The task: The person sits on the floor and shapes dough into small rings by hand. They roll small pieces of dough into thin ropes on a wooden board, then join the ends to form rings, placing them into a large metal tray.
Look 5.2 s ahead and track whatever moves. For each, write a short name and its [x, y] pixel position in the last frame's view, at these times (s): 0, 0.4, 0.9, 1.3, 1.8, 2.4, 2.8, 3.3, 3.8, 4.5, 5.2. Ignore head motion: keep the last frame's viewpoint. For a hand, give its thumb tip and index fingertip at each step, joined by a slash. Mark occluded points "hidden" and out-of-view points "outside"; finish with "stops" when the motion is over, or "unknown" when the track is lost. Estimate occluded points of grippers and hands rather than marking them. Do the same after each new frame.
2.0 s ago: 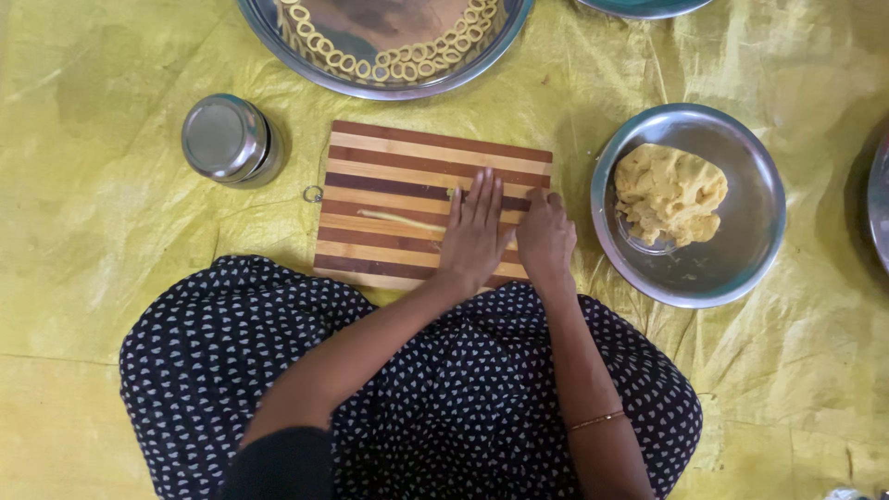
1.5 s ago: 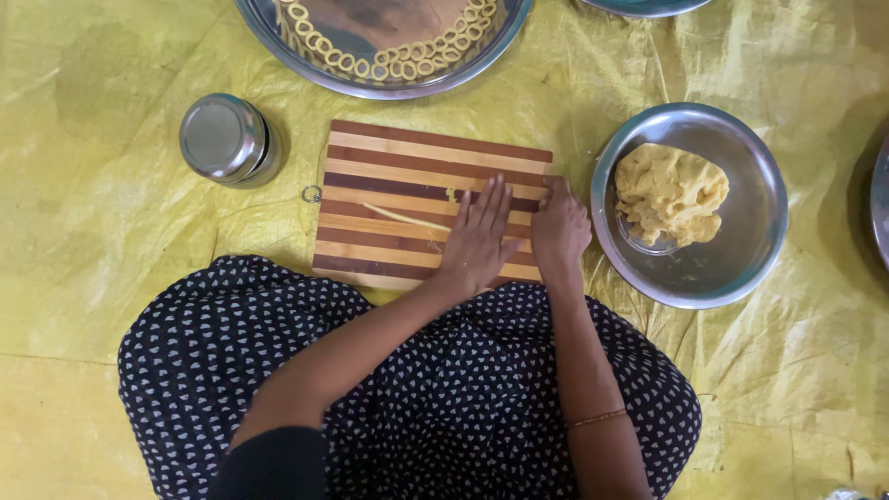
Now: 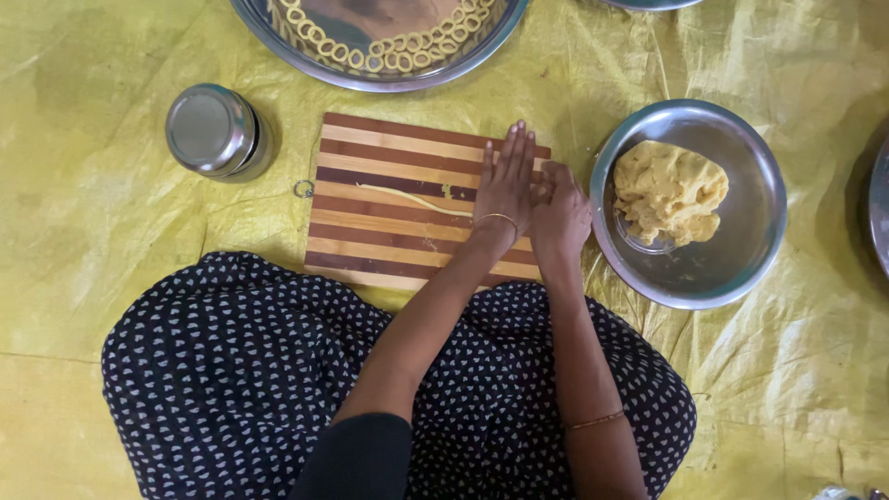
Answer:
thin yellow dough rope: [439, 210] [438, 245] [445, 218] [444, 237] [449, 208] [448, 223] [448, 229] [449, 206] [448, 246] [451, 240] [452, 221]
left hand: [539, 184]/[530, 134] [547, 274]/[541, 229] [534, 215]/[543, 165] [494, 238]/[485, 186] [454, 141]/[430, 96] [449, 174]/[423, 123] [451, 200]/[433, 147] [459, 147]/[427, 94] [454, 229]/[436, 172] [479, 220]/[459, 166] [480, 181]/[454, 125]
right hand: [549, 192]/[547, 170] [548, 191]/[545, 174] [548, 193]/[547, 174] [549, 193]/[547, 173] [544, 191]/[540, 173] [541, 194]/[538, 176] [539, 196]/[536, 176] [537, 195]/[534, 179] stops

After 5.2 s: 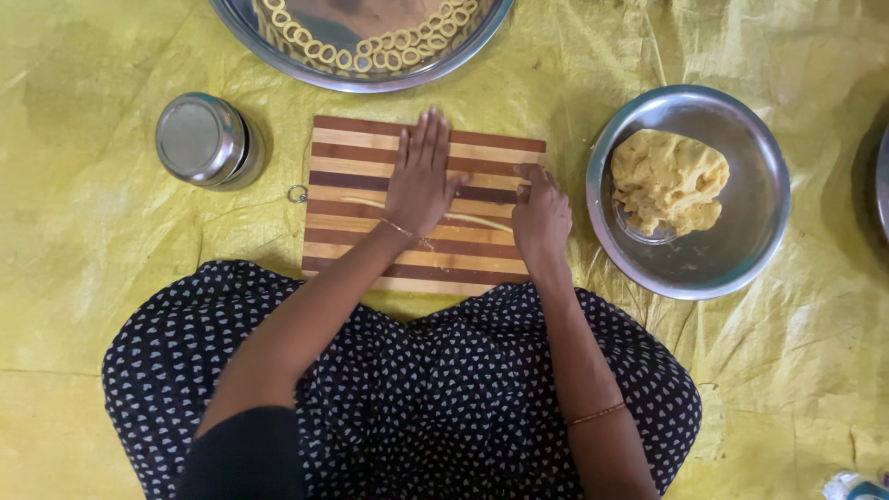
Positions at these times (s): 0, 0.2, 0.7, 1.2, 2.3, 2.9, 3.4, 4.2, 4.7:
thin yellow dough rope: [444, 214] [443, 241] [432, 210] [437, 240] [439, 221] [443, 240] [444, 207] [434, 265] [442, 266]
left hand: [471, 172]/[442, 116] [464, 219]/[444, 161] [419, 157]/[388, 107] [407, 222]/[385, 167] [451, 187]/[427, 131] [455, 233]/[435, 176] [480, 152]/[452, 96] [314, 203]/[331, 193] [379, 214]/[388, 215]
right hand: [528, 190]/[522, 171] [526, 190]/[522, 171] [526, 191]/[520, 171] [525, 190]/[519, 172] [521, 192]/[519, 174] [524, 190]/[520, 172] [523, 192]/[519, 173] [417, 267]/[414, 250] [388, 264]/[390, 256]

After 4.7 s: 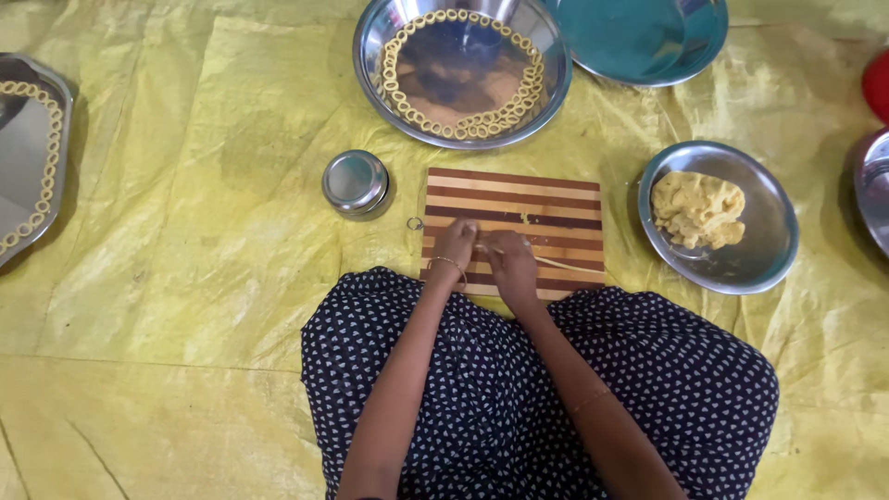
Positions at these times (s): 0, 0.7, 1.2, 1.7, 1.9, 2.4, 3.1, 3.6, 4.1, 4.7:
thin yellow dough rope: [525, 256] [544, 251] [555, 252] [560, 254] [560, 254] [561, 255] [550, 252] stops
left hand: [472, 225]/[475, 230] [491, 246]/[492, 249] [492, 228]/[490, 227] [500, 234]/[503, 233] [499, 234]/[502, 234] [494, 237]/[499, 233] [489, 214]/[494, 216] [497, 232]/[499, 230] stops
right hand: [487, 248]/[488, 242] [519, 240]/[518, 235] [500, 248]/[503, 237] [507, 241]/[514, 230] [508, 242]/[515, 231] [510, 242]/[516, 230] [506, 239]/[498, 230] [510, 235]/[509, 224] [507, 236]/[507, 227] [506, 237]/[506, 232]

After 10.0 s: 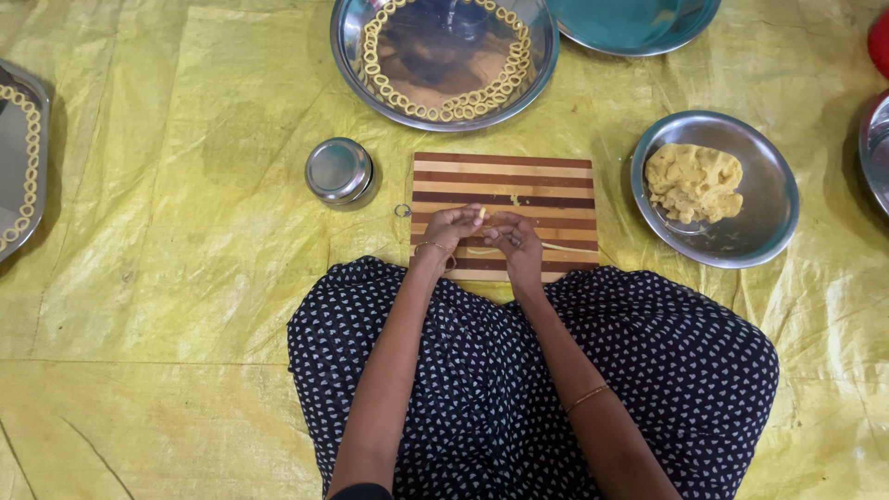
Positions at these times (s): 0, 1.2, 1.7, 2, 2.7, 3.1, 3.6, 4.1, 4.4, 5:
small yellow dough ring: [482, 214] [483, 228] [488, 226] [487, 227] [490, 222] [472, 126] [447, 104] [444, 106] [442, 117] [442, 117]
left hand: [485, 217]/[486, 213] [485, 221]/[488, 229] [480, 221]/[478, 226] [479, 230]/[479, 225] [469, 205]/[471, 209] [460, 190]/[455, 184] [460, 178]/[457, 172] [457, 174]/[454, 169] [457, 180]/[452, 173] [468, 265]/[471, 260]
right hand: [491, 233]/[495, 216] [494, 231]/[489, 219] [497, 232]/[495, 221] [495, 232]/[494, 221] [494, 228]/[494, 217] [477, 123]/[480, 116] [452, 99]/[443, 98] [457, 110]/[441, 96] [487, 132]/[477, 123] [570, 267]/[562, 251]

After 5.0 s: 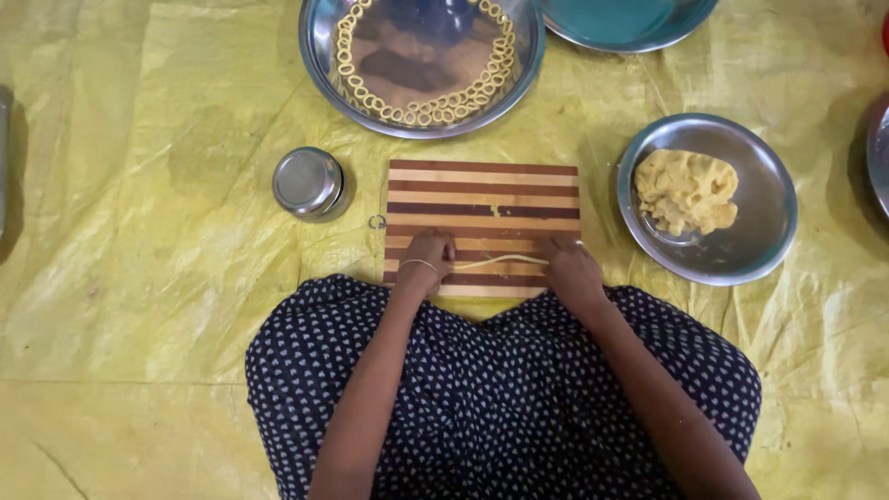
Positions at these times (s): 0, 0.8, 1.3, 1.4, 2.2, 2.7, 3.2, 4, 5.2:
thin yellow dough rope: [511, 257] [501, 229] [507, 228] [505, 221] [503, 242] [503, 223] [502, 260] stops
left hand: [447, 262]/[449, 257] [449, 223]/[447, 208] [501, 202]/[474, 164] [502, 190]/[477, 152] [516, 236]/[492, 192] [528, 196]/[511, 150] [532, 266]/[511, 220] [538, 234]/[509, 194] [483, 225]/[457, 185]
right hand: [550, 266]/[543, 249] [548, 239]/[543, 228] [541, 228]/[539, 216] [540, 228]/[538, 216] [544, 221]/[543, 211] [543, 217]/[546, 207] [542, 217]/[543, 209] stops

